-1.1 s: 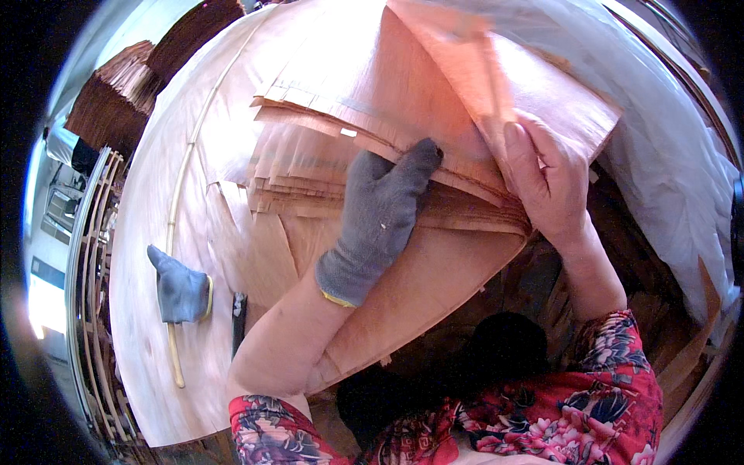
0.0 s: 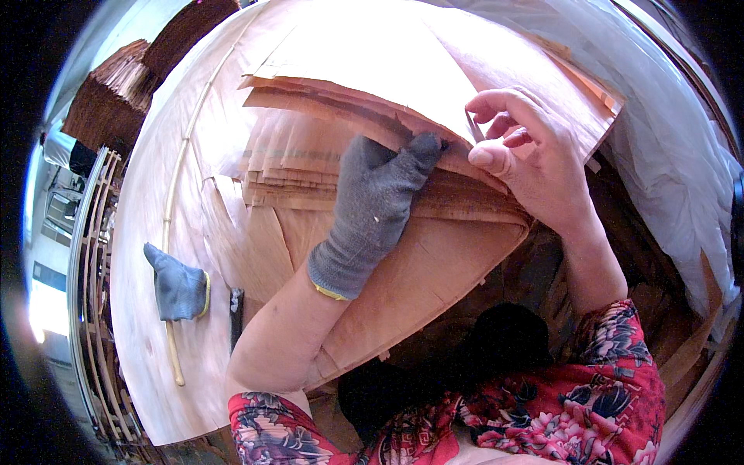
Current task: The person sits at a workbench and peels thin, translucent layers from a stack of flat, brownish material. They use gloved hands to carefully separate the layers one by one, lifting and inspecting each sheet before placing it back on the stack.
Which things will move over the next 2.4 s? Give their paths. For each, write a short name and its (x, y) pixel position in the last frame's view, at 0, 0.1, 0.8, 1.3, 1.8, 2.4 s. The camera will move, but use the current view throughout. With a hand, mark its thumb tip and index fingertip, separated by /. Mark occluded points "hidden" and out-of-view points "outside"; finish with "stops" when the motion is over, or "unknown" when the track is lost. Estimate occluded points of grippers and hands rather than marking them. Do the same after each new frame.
bunch of thin wood veneer sheets: (366, 107) (365, 104) (358, 94) (354, 91) (352, 91) (347, 86)
thin wood veneer sheet: (401, 58) (399, 55) (389, 47) (379, 46) (388, 51) (425, 41)
right hand: (462, 154)/(478, 116) (456, 152)/(475, 108) (456, 135)/(466, 105) (424, 117)/(448, 75) (447, 101)/(447, 67) (448, 120)/(453, 95)

